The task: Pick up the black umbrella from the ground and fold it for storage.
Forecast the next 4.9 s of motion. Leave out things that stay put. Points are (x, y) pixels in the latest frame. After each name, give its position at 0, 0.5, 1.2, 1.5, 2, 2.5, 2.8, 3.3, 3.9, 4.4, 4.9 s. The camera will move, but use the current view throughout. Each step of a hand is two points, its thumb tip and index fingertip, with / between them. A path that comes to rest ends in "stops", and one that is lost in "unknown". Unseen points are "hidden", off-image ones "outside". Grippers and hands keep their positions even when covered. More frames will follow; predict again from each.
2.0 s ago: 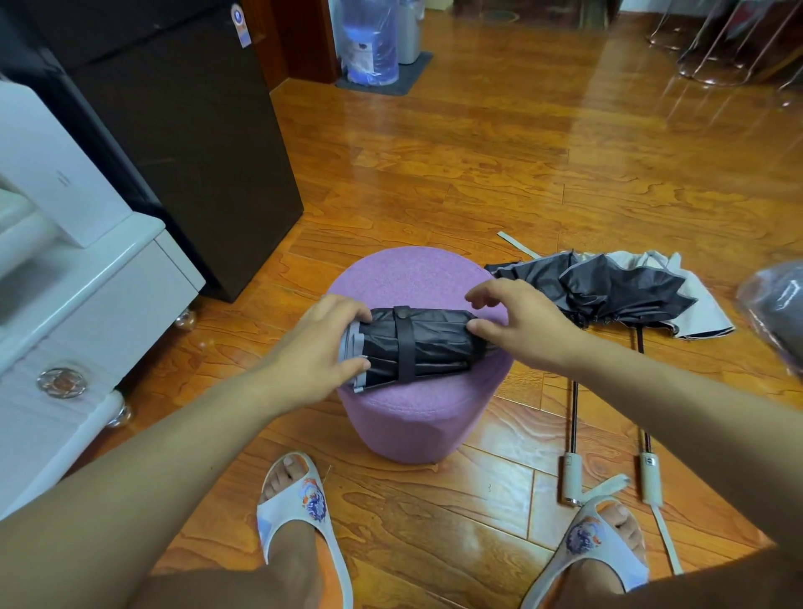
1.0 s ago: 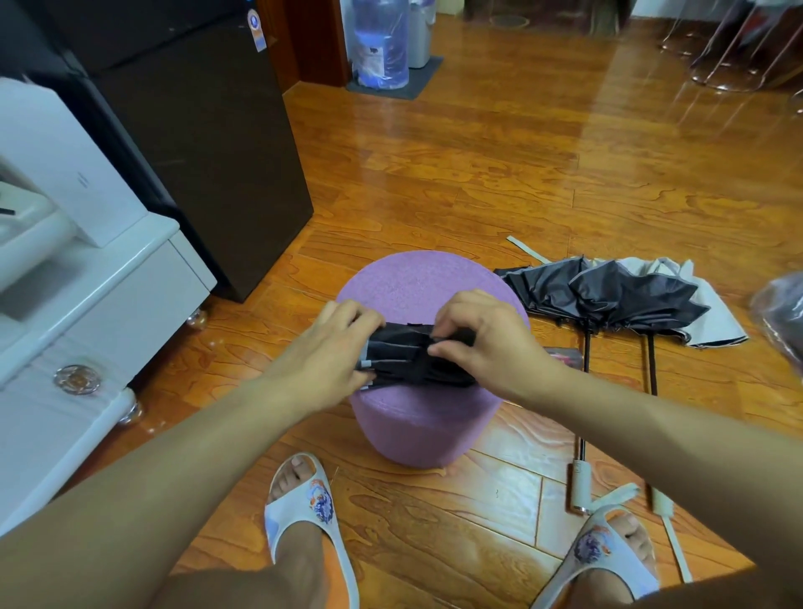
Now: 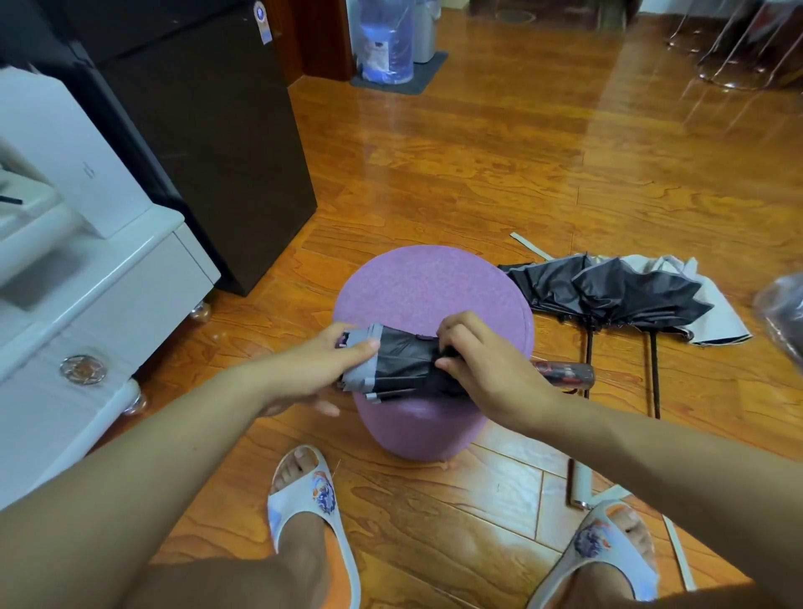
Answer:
black umbrella with dark handle: (433, 364) (425, 338) (424, 349) (429, 354) (426, 359) (427, 366) (444, 358) (453, 348) (465, 510) outside outside
left hand: (380, 341)/(375, 338) (369, 342)/(356, 313) (377, 366)/(367, 340) (359, 372)/(363, 350) (362, 379)/(361, 355) (363, 384)/(362, 362) (427, 389)/(427, 322) (410, 372)/(406, 337) outside outside outside
right hand: (438, 358)/(444, 355) (432, 353)/(445, 358) (431, 346)/(439, 343) (429, 336)/(440, 333) (418, 340)/(423, 343) (416, 350)/(438, 340) (438, 331)/(451, 317) (473, 401)/(460, 307) (504, 426)/(506, 419) (217, 471)/(240, 436) outside

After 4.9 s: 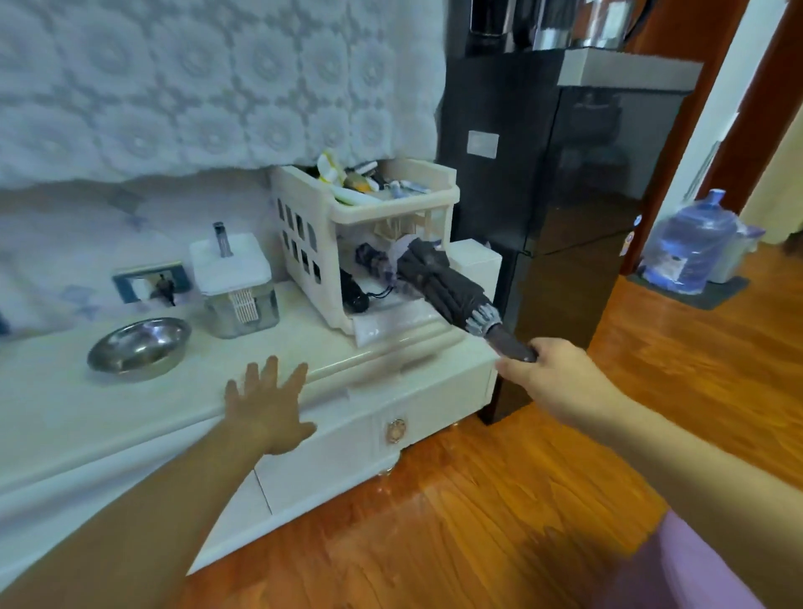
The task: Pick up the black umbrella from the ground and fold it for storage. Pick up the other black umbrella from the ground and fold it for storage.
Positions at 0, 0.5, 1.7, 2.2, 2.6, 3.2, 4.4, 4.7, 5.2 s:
black umbrella with dark handle: (449, 289) (350, 267) hidden hidden hidden hidden hidden hidden hidden
left hand: (317, 416)/(297, 354) (298, 434)/(281, 360) outside outside outside unknown
right hand: (497, 358)/(512, 370) (388, 294)/(402, 298) unknown

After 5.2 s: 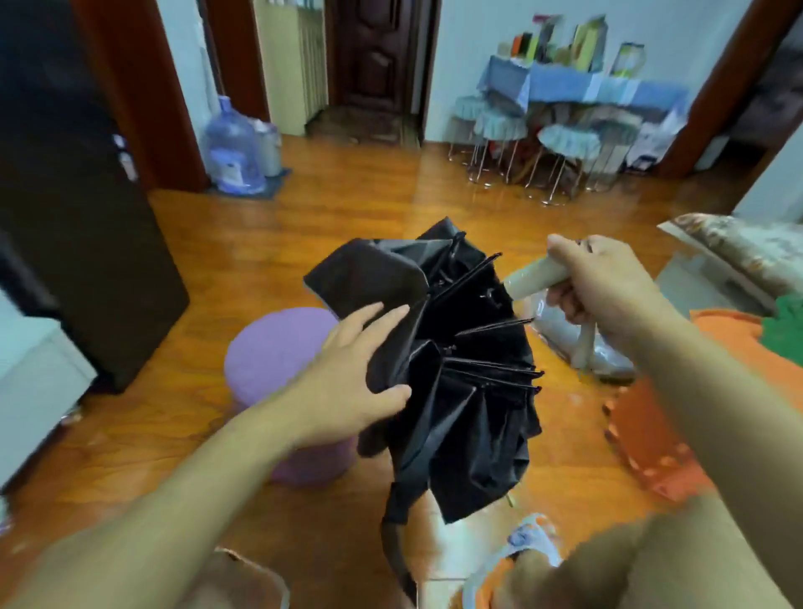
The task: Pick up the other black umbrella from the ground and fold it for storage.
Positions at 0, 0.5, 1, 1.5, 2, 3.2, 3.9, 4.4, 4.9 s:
black umbrella with pale grey handle: (442, 358) (240, 270) (283, 348) (295, 343) (296, 351) (294, 342) (294, 337) (292, 337) (296, 345)
left hand: (413, 390)/(407, 307) (149, 249)/(176, 233) (221, 356)/(240, 342) (265, 317)/(272, 312) (254, 395)/(249, 402) (251, 355)/(258, 326) (262, 344)/(266, 346) (257, 349)/(262, 350) (254, 379)/(260, 377)
right hand: (551, 238)/(554, 265) (369, 220)/(366, 230) (372, 317)/(370, 327) (310, 344)/(303, 303) (325, 286)/(325, 288) (310, 342)/(304, 337) (288, 367)/(271, 330) (281, 330)/(264, 335) (363, 311)/(350, 303)

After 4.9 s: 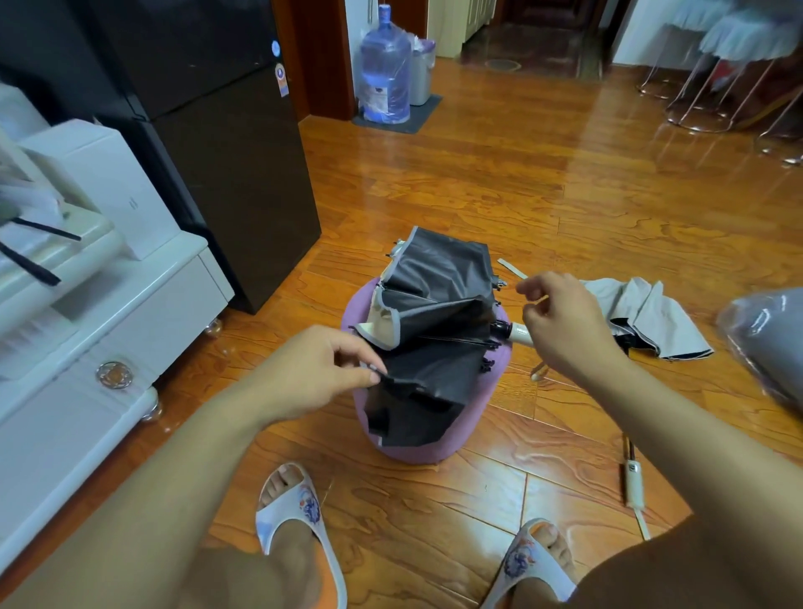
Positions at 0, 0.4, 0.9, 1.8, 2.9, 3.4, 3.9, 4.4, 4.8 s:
black umbrella with pale grey handle: (434, 333) (432, 333) (418, 331) (479, 244) (466, 285) (463, 285) (477, 285) (479, 286) (477, 251)
left hand: (378, 374)/(386, 375) (363, 378)/(372, 384) (322, 376)/(321, 371) (431, 287)/(414, 220) (379, 287)/(388, 288) (379, 318)/(377, 305) (409, 292)/(409, 284) (407, 299)/(422, 276) (371, 299)/(379, 292)
right hand: (534, 303)/(516, 288) (534, 332)/(536, 325) (511, 362)/(517, 378) (563, 272)/(561, 297) (526, 293)/(534, 316) (524, 294)/(533, 317) (544, 291)/(548, 315) (565, 287)/(558, 307) (602, 259)/(584, 289)

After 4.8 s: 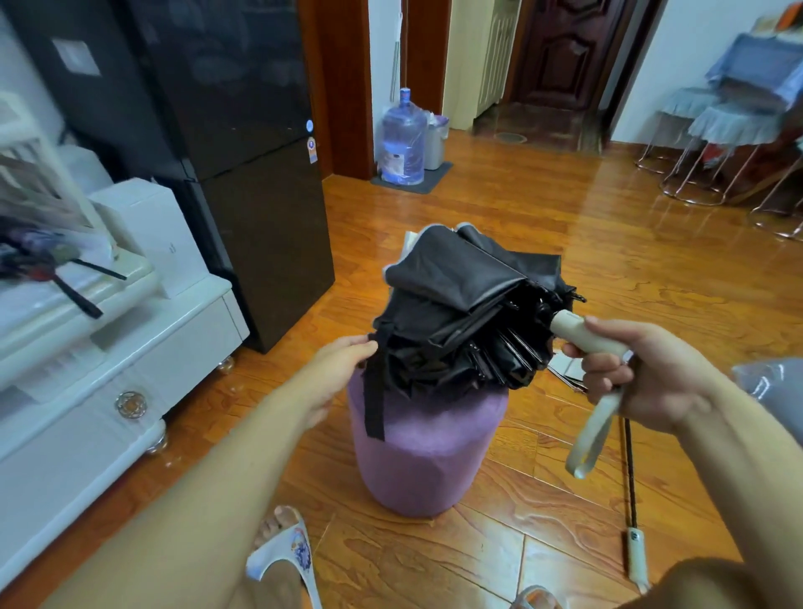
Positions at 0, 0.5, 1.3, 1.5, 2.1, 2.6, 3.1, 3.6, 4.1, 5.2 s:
black umbrella with pale grey handle: (470, 309) (484, 287) (491, 284) (513, 239) (612, 107) (440, 318) (429, 336) (429, 340) (432, 336) (433, 345)
left hand: (376, 346)/(384, 340) (371, 343)/(371, 356) (395, 300)/(407, 278) (495, 217)/(480, 237) (467, 101)/(462, 135) (379, 306)/(381, 333) (361, 368)/(352, 370) (360, 347)/(362, 358) (348, 363)/(351, 368) (386, 367)/(396, 312)
right hand: (577, 322)/(564, 348) (614, 308)/(589, 330) (574, 313)/(560, 340) (583, 283)/(575, 312) (667, 148)/(685, 155) (502, 351)/(519, 350) (493, 390)/(500, 388) (498, 390)/(502, 408) (507, 391)/(514, 394) (502, 396)/(510, 403)

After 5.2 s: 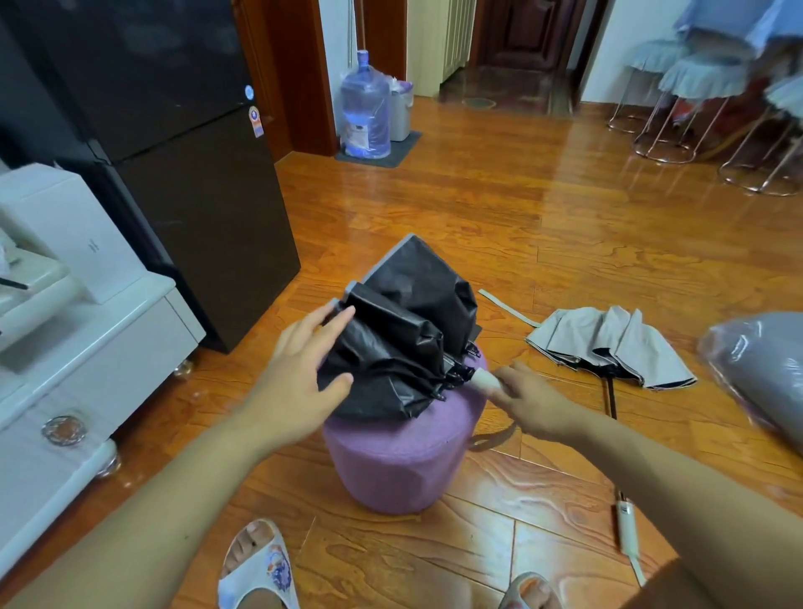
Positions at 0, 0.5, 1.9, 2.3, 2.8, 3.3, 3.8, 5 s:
black umbrella with pale grey handle: (401, 339) (394, 362) (394, 379) (394, 371) (392, 364) (380, 372) (377, 368) (389, 370)
left hand: (346, 372)/(352, 307) (360, 374)/(368, 317) (341, 395)/(336, 324) (326, 394)/(326, 348) (333, 381)/(334, 385) (334, 373)/(333, 366) (349, 367)/(354, 346) (336, 385)/(341, 372)
right hand: (483, 388)/(491, 395) (491, 396)/(492, 385) (487, 398)/(488, 379) (485, 388)/(480, 367) (478, 366)/(467, 341) (346, 345)/(365, 344) (367, 353)/(366, 343) (475, 379)/(479, 356)

